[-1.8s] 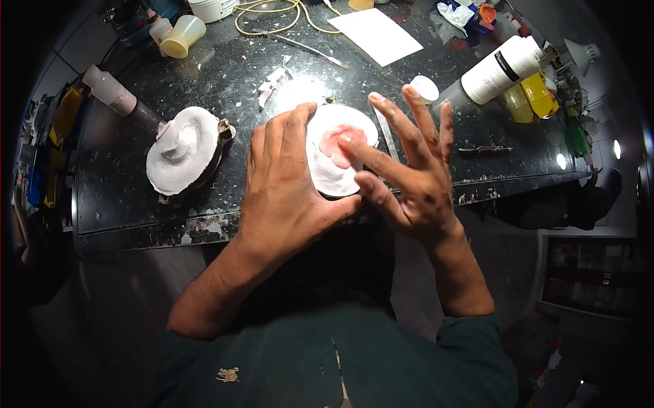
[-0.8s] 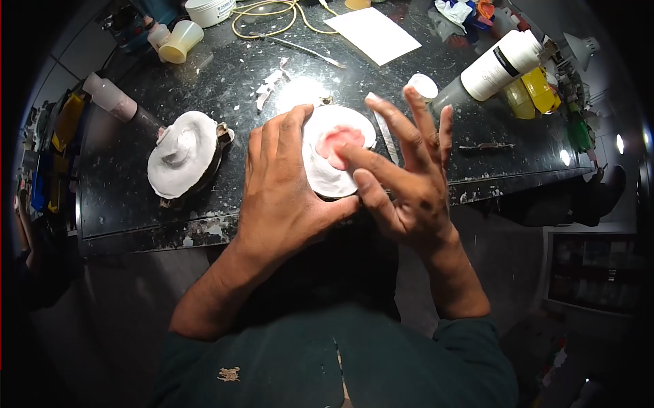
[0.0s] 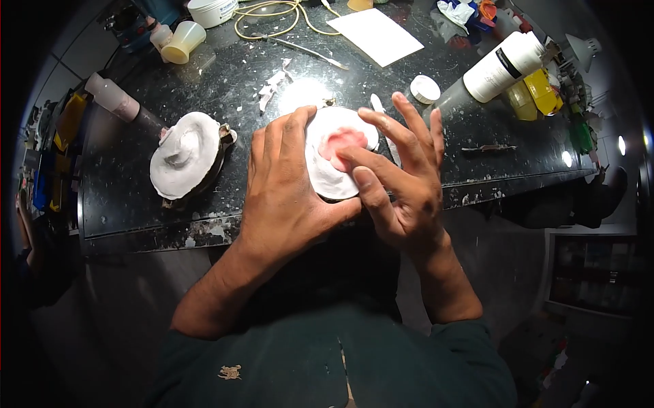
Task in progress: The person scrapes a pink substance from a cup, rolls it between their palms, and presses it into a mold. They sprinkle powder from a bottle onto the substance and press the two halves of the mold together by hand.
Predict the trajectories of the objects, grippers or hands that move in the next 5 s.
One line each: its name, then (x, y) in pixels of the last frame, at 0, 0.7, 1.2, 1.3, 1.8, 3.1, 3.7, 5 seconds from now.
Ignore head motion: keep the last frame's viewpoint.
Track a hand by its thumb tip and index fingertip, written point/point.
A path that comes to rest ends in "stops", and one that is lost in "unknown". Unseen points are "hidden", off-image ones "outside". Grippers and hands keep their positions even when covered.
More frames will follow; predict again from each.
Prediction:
metal mold half with white plaster and pink putty: (339, 153) (339, 153) (339, 154) (339, 154) (340, 154) (324, 173) (290, 142) (219, 147)
metal mold half with raised white plaster cast: (187, 156) (187, 156) (187, 156) (187, 156) (187, 156) (176, 165) (377, 50) (387, 118)
right hand: (353, 174)/(340, 148) (350, 189)/(341, 159) (345, 204)/(352, 136) (343, 209)/(352, 142) (407, 170)/(412, 123) (200, 193)/(148, 151) (452, 18)/(382, 18) (452, 113)/(378, 85)

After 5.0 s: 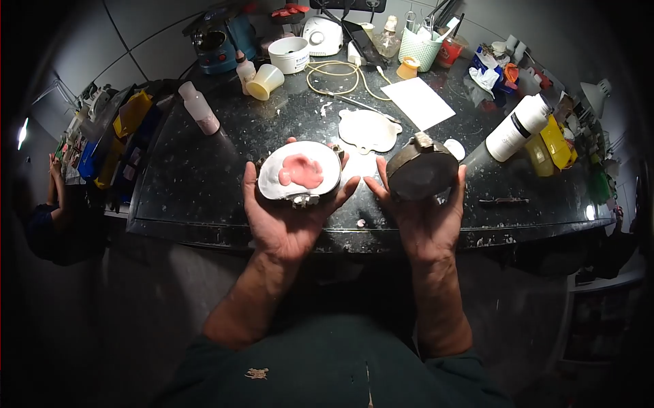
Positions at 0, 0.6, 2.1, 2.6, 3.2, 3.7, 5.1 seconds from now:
metal mold half with white plaster and pink putty: (299, 173) (310, 178) (317, 174) (326, 171) (326, 174) (330, 179) (338, 144)
metal mold half with raised white plaster cast: (422, 171) (395, 149) (359, 168) (351, 164) (353, 167) (354, 171) (376, 148)
left hand: (252, 161)/(296, 137) (257, 166)/(311, 134) (287, 149)/(317, 127) (296, 150)/(317, 127) (310, 151)/(325, 131) (324, 152)/(336, 140) (373, 180)/(345, 110)
right hand: (468, 168)/(417, 146) (451, 153)/(396, 131) (374, 151)/(357, 122) (358, 161)/(351, 125) (365, 166)/(350, 129) (363, 167)/(349, 130) (426, 107)/(384, 113)

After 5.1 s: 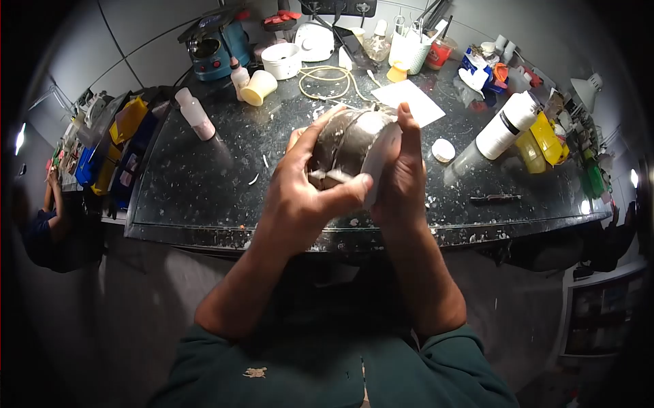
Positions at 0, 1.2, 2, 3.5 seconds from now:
metal mold half with white plaster and pink putty: (329, 146) (366, 271) (403, 278) (357, 130)
metal mold half with raised white plaster cast: (366, 149) (376, 195) (405, 180) (369, 77)
left hand: (362, 178)/(335, 113) (405, 260)/(314, 126) (393, 320)/(313, 81) (402, 188)/(317, 40)
right hand: (412, 107)/(373, 115) (530, 193)/(424, 103) (565, 228)/(448, 92) (483, 88)/(416, 41)

